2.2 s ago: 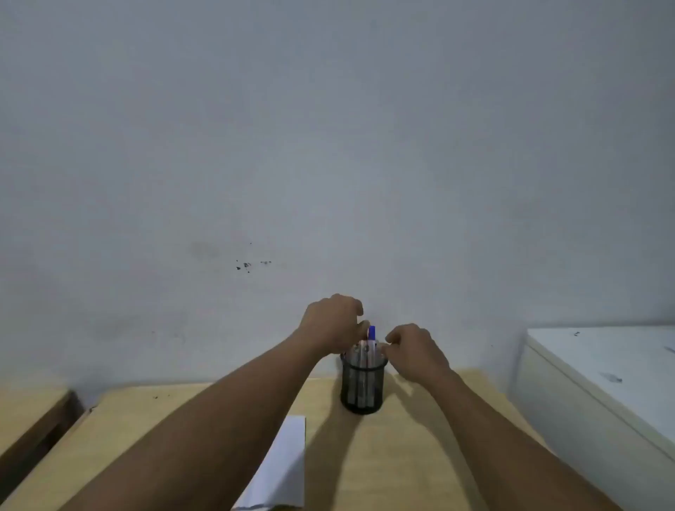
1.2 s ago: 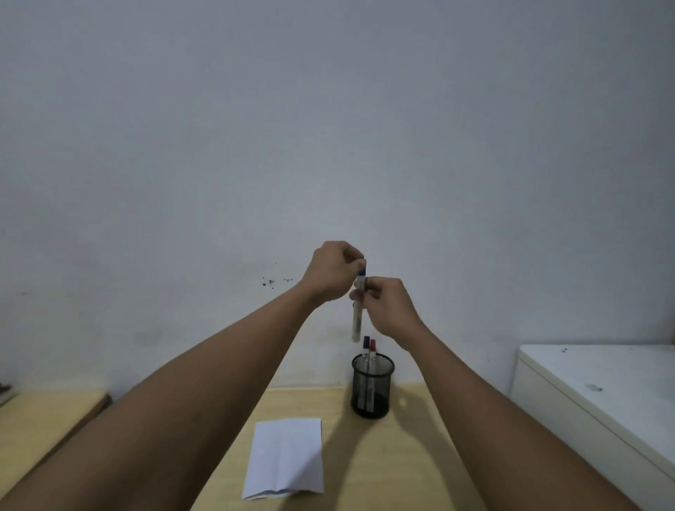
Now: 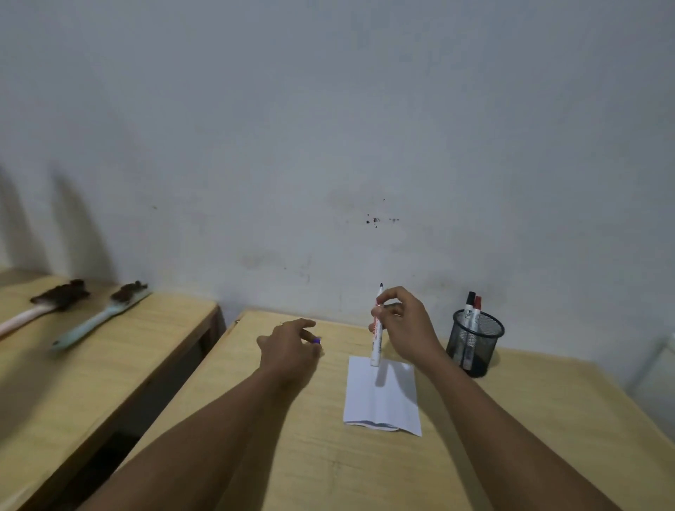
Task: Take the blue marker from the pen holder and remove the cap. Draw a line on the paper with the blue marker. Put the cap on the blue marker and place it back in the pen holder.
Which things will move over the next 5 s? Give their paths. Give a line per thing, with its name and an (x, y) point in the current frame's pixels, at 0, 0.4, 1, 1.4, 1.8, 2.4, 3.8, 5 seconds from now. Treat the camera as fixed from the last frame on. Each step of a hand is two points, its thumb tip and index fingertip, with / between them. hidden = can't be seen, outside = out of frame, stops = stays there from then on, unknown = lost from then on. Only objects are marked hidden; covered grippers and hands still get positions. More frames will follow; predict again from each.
blue marker: (378, 327) (384, 295) (382, 329) (381, 329) (379, 329) (378, 331) (532, 259) (484, 332)
blue marker cap: (316, 341) (316, 348) (316, 348) (316, 348) (316, 348) (316, 348) (463, 266) (489, 304)
left hand: (317, 344)/(315, 322) (340, 352)/(333, 328) (352, 400)/(359, 379) (350, 401)/(358, 369) (350, 411)/(356, 373) (350, 411)/(356, 374) (468, 269)/(472, 259) (485, 299)/(480, 297)
right hand: (381, 309)/(379, 304) (375, 304)/(376, 296) (364, 336)/(366, 344) (363, 337)/(362, 340) (360, 339)/(361, 342) (360, 341)/(360, 348) (496, 250)/(480, 271) (492, 308)/(492, 287)

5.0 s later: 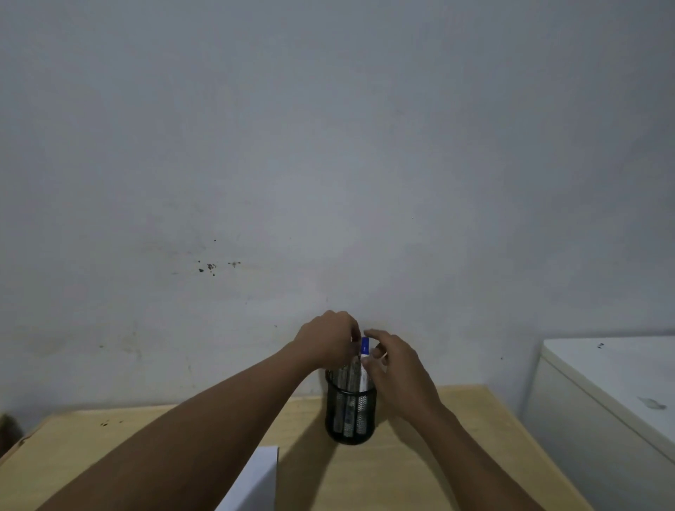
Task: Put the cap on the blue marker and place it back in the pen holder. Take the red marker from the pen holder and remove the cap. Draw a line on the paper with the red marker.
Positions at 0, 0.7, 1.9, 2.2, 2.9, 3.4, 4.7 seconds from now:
blue marker: (363, 381) (353, 393) stops
red marker: (353, 388) (301, 280) (246, 411) (248, 415) (254, 416) (250, 416) (277, 386)
red marker cap: hidden (243, 264) (155, 438) (138, 473) stops
left hand: (358, 341)/(356, 338) (237, 251)/(247, 267) (129, 469)/(135, 434) (135, 471)/(135, 429) outside/(187, 493) outside/(187, 479) (158, 503)/(150, 464)
right hand: (365, 351)/(364, 325) (316, 289)/(314, 281) (202, 431)/(212, 415) (198, 443)/(213, 426) (205, 436)/(204, 447) (196, 440)/(198, 452) (223, 400)/(218, 406)

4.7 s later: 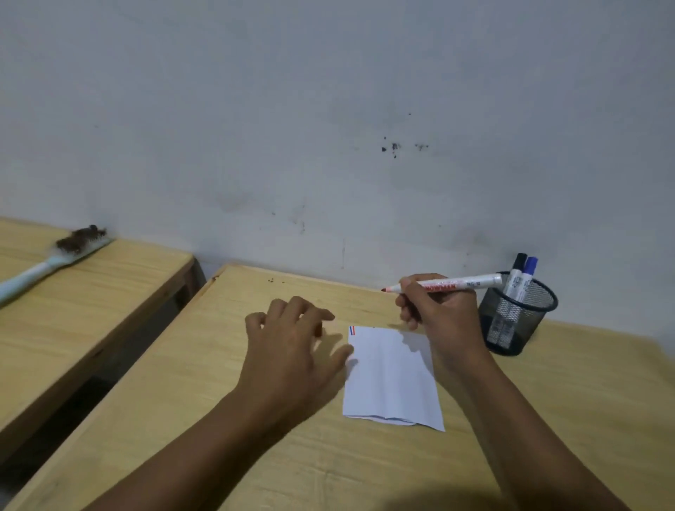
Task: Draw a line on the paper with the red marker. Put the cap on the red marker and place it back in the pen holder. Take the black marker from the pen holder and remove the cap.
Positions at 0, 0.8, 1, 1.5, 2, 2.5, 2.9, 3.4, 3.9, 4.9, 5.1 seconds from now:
red marker: (443, 284) outside outside outside (579, 262) (533, 299) (521, 299) stops
red marker cap: (317, 330) (505, 245) (603, 225) (671, 211) (600, 224) (543, 262) (528, 263) stops
black marker: (507, 298) (507, 298) (507, 298) (507, 298) (507, 298) (510, 299) (522, 260) (607, 156) (560, 210) (430, 300) (422, 298)
black marker cap: (520, 261) (520, 261) (520, 261) (520, 261) (520, 261) (521, 260) (524, 218) (498, 129) (438, 174) (324, 300) (314, 312)
left hand: (353, 351)/(336, 320) (508, 257)/(519, 240) (626, 236)/(632, 213) outside (548, 246)/(528, 234) (525, 257)/(517, 255) (532, 213)/(532, 203) (514, 112)/(512, 123) (444, 159)/(447, 174) (317, 305)/(314, 282) (323, 312)/(315, 284)
right hand: (403, 283)/(400, 287) (592, 216)/(549, 243) outside/(638, 236) (651, 239)/(671, 209) (587, 248)/(611, 205) (535, 276)/(542, 251) (574, 238)/(577, 222) (613, 165)/(600, 164) (519, 190)/(524, 170) (409, 296)/(411, 299) (402, 288)/(399, 296)

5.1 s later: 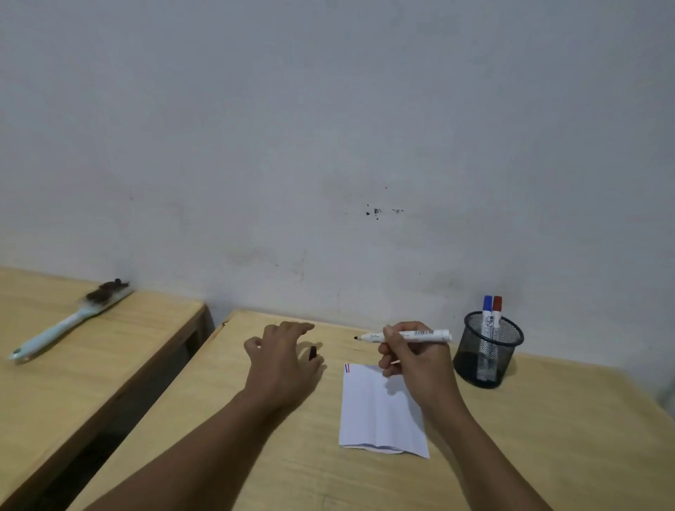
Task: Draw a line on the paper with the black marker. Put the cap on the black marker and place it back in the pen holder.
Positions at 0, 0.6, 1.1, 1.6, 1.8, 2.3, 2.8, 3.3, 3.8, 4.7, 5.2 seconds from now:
black marker: (404, 337) (388, 339) (385, 340) (385, 340) (384, 341) (392, 336) (433, 323) (546, 262) (633, 224) (528, 309) (504, 338)
black marker cap: (313, 352) (313, 353) (313, 353) (313, 353) (313, 353) (313, 353) (315, 339) (439, 276) (522, 238) (534, 276) (506, 304)
left hand: (321, 352)/(314, 326) (352, 410)/(354, 383) (352, 410)/(356, 385) (353, 416)/(355, 381) (352, 415)/(355, 381) (353, 419)/(352, 382) (325, 336)/(324, 343) (429, 282)/(440, 270) (533, 239)/(530, 220) (515, 351)/(489, 304) (505, 349)/(490, 315)
right hand: (387, 329)/(385, 336) (364, 344)/(363, 357) (361, 345)/(362, 359) (360, 345)/(361, 358) (359, 348)/(362, 361) (369, 340)/(366, 350) (404, 322)/(404, 333) (481, 254)/(461, 272) (596, 216)/(578, 259) (523, 295)/(533, 261) (506, 308)/(508, 289)

